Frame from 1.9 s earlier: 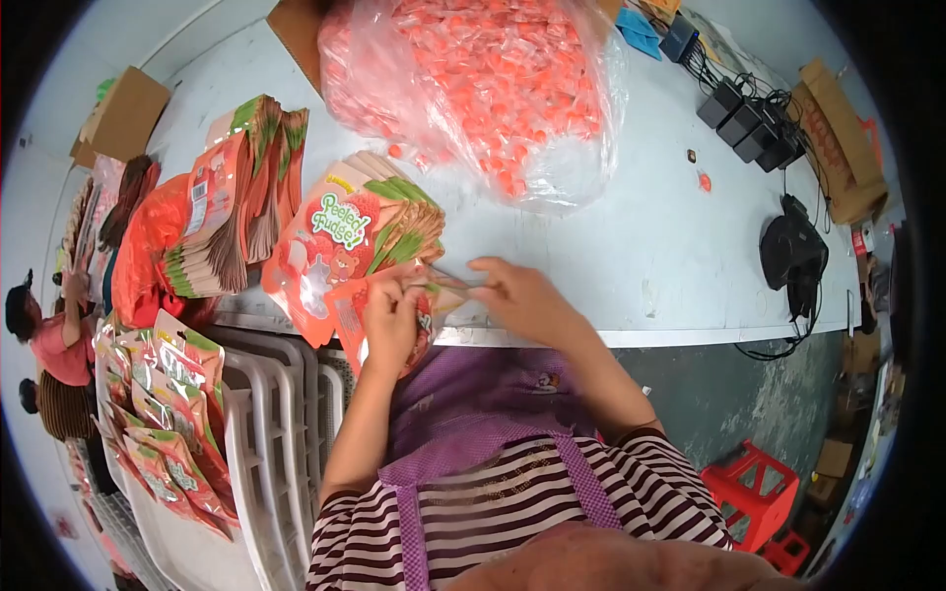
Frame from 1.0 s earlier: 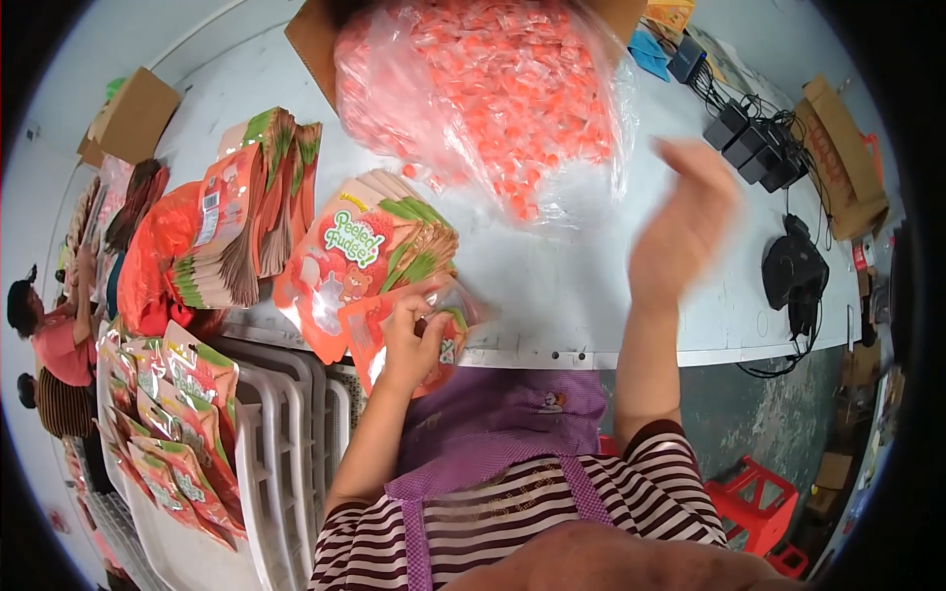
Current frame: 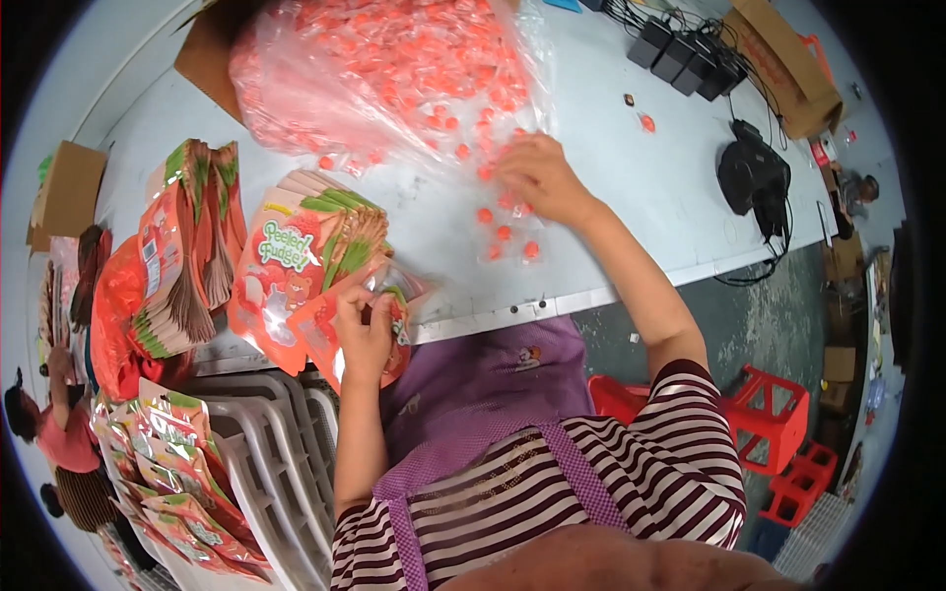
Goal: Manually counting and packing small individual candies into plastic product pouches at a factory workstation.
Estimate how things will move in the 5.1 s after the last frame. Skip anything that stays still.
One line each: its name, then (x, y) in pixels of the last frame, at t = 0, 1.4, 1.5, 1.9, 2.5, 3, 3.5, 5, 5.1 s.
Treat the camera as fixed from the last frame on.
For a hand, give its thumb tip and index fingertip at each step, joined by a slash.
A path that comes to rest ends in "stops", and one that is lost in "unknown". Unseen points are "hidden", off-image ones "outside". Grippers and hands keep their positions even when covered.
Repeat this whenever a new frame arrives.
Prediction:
handful of wrapped red candies: (503, 229) (515, 235) (515, 236) (548, 246) (570, 244) (614, 227) (626, 225) stops
handful of wrapped red candies: hidden (547, 191) (547, 191) (547, 191) (574, 201) (610, 181) (619, 180) stops
right hand: (506, 188)/(501, 179) (499, 268)/(501, 229) (487, 263)/(496, 222) (500, 267)/(508, 236) (520, 231)/(535, 191) (569, 189)/(575, 166) (542, 186)/(532, 165) (502, 194)/(503, 165) (485, 190)/(487, 163)

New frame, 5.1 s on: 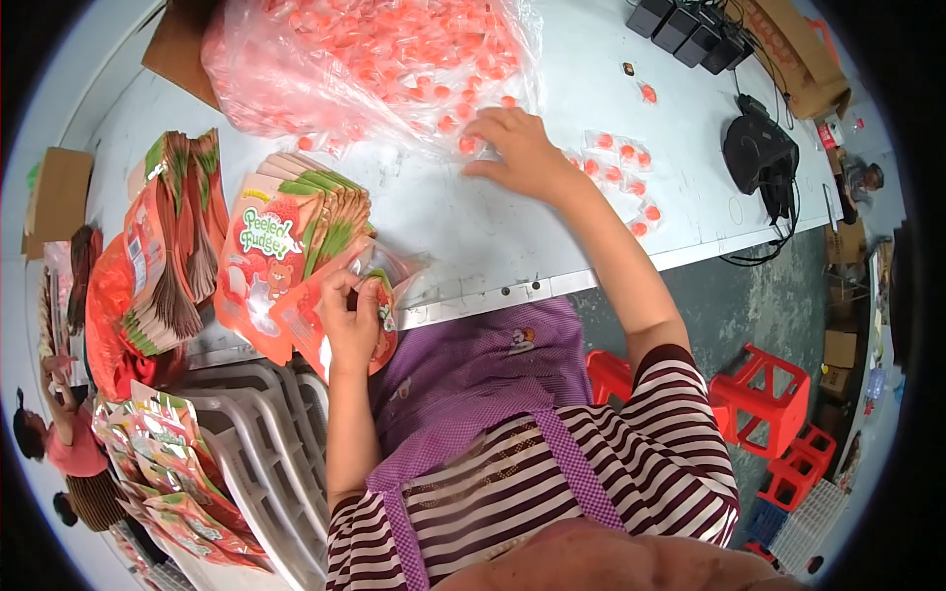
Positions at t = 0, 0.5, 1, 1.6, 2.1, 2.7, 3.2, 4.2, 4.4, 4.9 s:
red and green candy pouch: (340, 307) (341, 306) (342, 309) (344, 302) (391, 262) (451, 248) (468, 237) (481, 251) (481, 246) (467, 247)
handful of wrapped red candies: hidden (486, 161) (523, 199) (526, 210) (518, 215) (536, 197) (537, 197) (531, 230) (524, 216) (507, 200)
left hand: (365, 281)/(350, 282) (364, 281)/(350, 282) (361, 285)/(352, 277) (368, 283)/(357, 282) (407, 263)/(396, 258) (493, 235)/(487, 227) (508, 221)/(503, 213) (476, 224)/(472, 221) (473, 210)/(464, 207) (463, 213)/(450, 210)
right hand: (473, 164)/(474, 135) (479, 166)/(474, 153) (513, 219)/(508, 191) (505, 239)/(505, 178) (504, 222)/(515, 211) (544, 175)/(532, 177) (540, 197)/(538, 190) (517, 286)/(517, 199) (507, 301)/(525, 224) (495, 313)/(516, 268)

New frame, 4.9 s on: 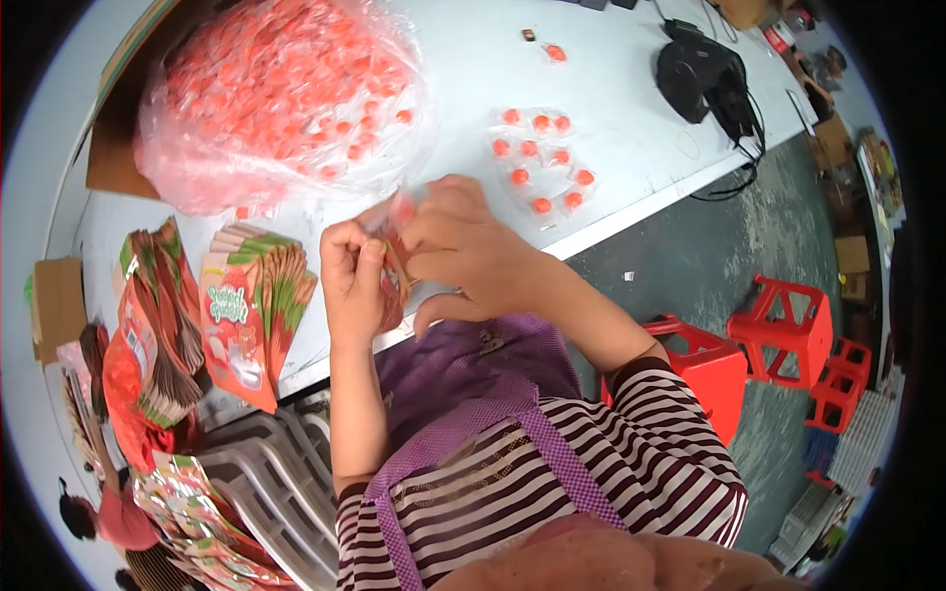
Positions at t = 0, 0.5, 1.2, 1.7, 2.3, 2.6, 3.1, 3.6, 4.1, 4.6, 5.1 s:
red and green candy pouch: (381, 273) (386, 263) (422, 279) (444, 251) (430, 257) (426, 257) (424, 254) (421, 256) (417, 257) (391, 285) (352, 356)
handful of wrapped red candies: (550, 177) (550, 177) (548, 180) (569, 167) (489, 197) (472, 209) (448, 212) hidden hidden hidden hidden
handful of wrapped red candies: (529, 126) (529, 126) (529, 126) (529, 126) (529, 126) (529, 126) (529, 126) (510, 145) (477, 158) hidden hidden
left hand: (375, 240)/(363, 242) (381, 246)/(365, 245) (395, 251)/(382, 252) (453, 231)/(451, 226) (452, 225)/(444, 224) (446, 226)/(440, 220) (439, 232)/(431, 227) (399, 232)/(386, 229) (423, 223)/(413, 225) (407, 257)/(402, 253) (335, 357)/(321, 355)
right hand: (420, 330)/(429, 281) (444, 272)/(443, 278) (512, 211)/(516, 157) (542, 152)/(548, 165) (485, 194)/(473, 186) (482, 197)/(462, 191) (459, 221)/(434, 164) (497, 160)/(497, 131) (480, 147)/(465, 148) (438, 306)/(417, 273) (437, 351)/(401, 318)

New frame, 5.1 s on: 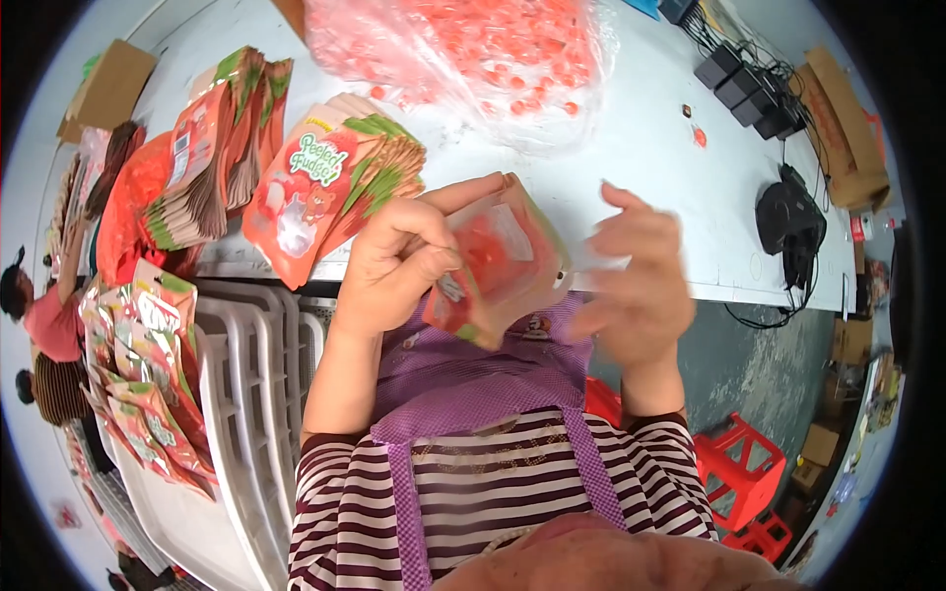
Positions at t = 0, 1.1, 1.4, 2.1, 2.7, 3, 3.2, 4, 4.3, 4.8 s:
red and green candy pouch: (485, 263) (458, 262) (456, 277) (440, 311) (413, 333) (403, 363) (356, 352) (141, 441) (135, 448) (135, 448)
red and green candy pouch: (301, 189) (301, 189) (301, 189) (301, 189) (301, 189) (301, 189) (301, 189) (301, 189) (299, 190) (339, 178)
left hand: (469, 255)/(450, 246) (394, 275)/(387, 259) (405, 288)/(395, 271) (406, 327)/(397, 304) (356, 367)/(351, 347) (372, 422)/(335, 344) (285, 452)/(286, 414) (170, 429)/(128, 412) (355, 229)/(315, 185) (371, 242)/(363, 208)
right hand: (559, 300)/(565, 252) (520, 221)/(522, 221) (486, 257)/(491, 238) (445, 315)/(444, 295) (444, 301)/(425, 300) (430, 322)/(422, 317) (401, 311)/(387, 302) (423, 198)/(422, 169) (395, 194)/(394, 156) (384, 152)/(400, 133)

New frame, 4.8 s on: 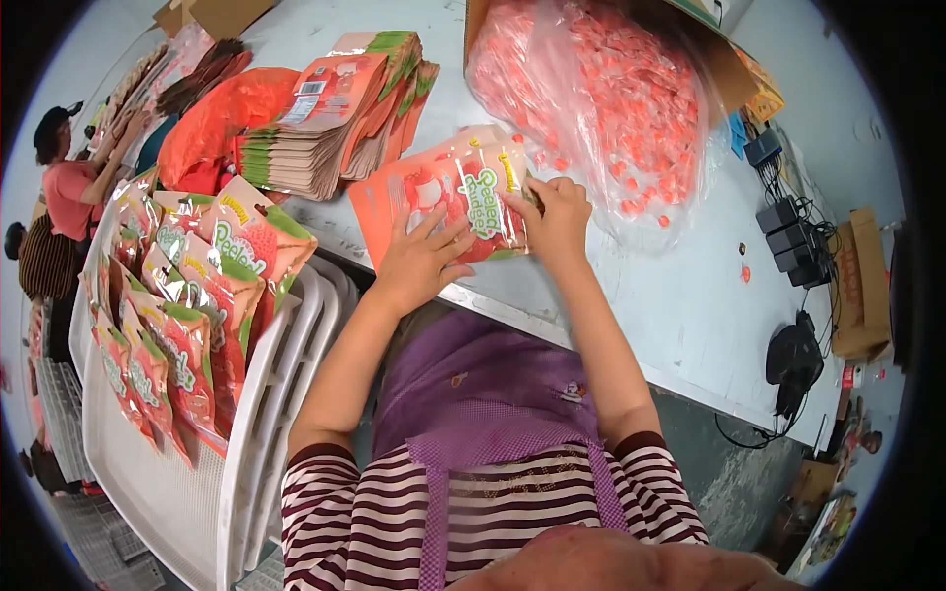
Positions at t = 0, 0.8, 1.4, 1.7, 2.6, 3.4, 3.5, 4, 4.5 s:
red and green candy pouch: (451, 199) (452, 231) (467, 268) (475, 269) (467, 269) (459, 267) stops
group of wrapped red candies: hidden hidden hidden hidden (637, 222) (688, 299) stops
left hand: (464, 272)/(469, 237) (478, 270)/(470, 270) (473, 305)/(509, 295) (491, 311)/(490, 295) (504, 276)/(497, 269) (501, 264)/(493, 259) stops
right hand: (512, 197)/(528, 187) (483, 279)/(500, 281) (518, 281)/(535, 281) (528, 285)/(546, 287) (621, 203)/(628, 195) (717, 330)/(724, 320) (698, 326)/(714, 315) (690, 340)/(697, 329) (710, 349)/(718, 336)

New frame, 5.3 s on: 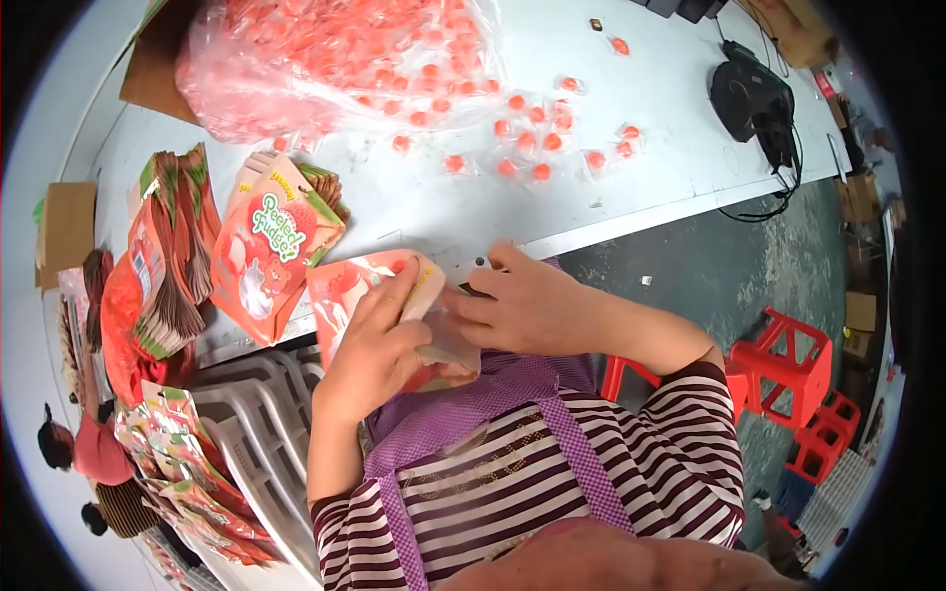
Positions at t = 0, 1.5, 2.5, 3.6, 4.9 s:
red and green candy pouch: (392, 322) (341, 245) (342, 245) (334, 243) (350, 239)
group of wrapped red candies: (535, 133) (539, 138) (541, 140) (572, 147) (579, 131)
left hand: (420, 353)/(415, 337) (366, 232)/(359, 228) stops
right hand: (486, 327)/(476, 321) (561, 163)/(555, 145) (557, 116)/(561, 91) (515, 153)/(500, 130) (500, 134)/(502, 124)

